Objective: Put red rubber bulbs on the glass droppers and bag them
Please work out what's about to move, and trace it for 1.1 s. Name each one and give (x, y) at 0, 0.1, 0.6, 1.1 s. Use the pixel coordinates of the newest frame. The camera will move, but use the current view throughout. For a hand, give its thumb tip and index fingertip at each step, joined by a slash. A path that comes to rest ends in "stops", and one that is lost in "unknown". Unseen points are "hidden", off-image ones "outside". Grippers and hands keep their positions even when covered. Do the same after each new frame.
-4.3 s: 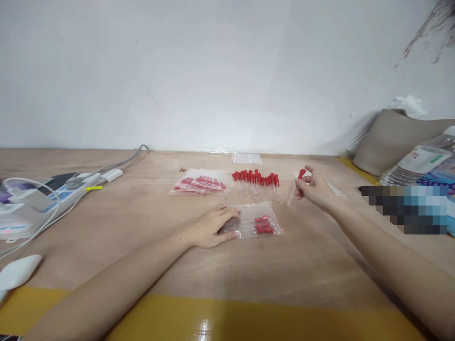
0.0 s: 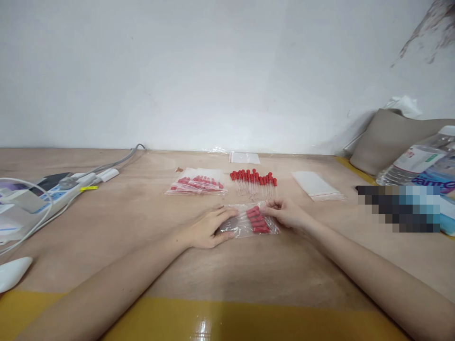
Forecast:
clear zip bag of droppers: (249, 220) (249, 221) (296, 177) (293, 188)
left hand: (234, 236)/(242, 214) (234, 237)/(241, 211) (233, 235)/(236, 200) unknown
right hand: (260, 208)/(265, 211) (261, 211)/(266, 213) (303, 175)/(305, 175) (309, 184)/(318, 192)

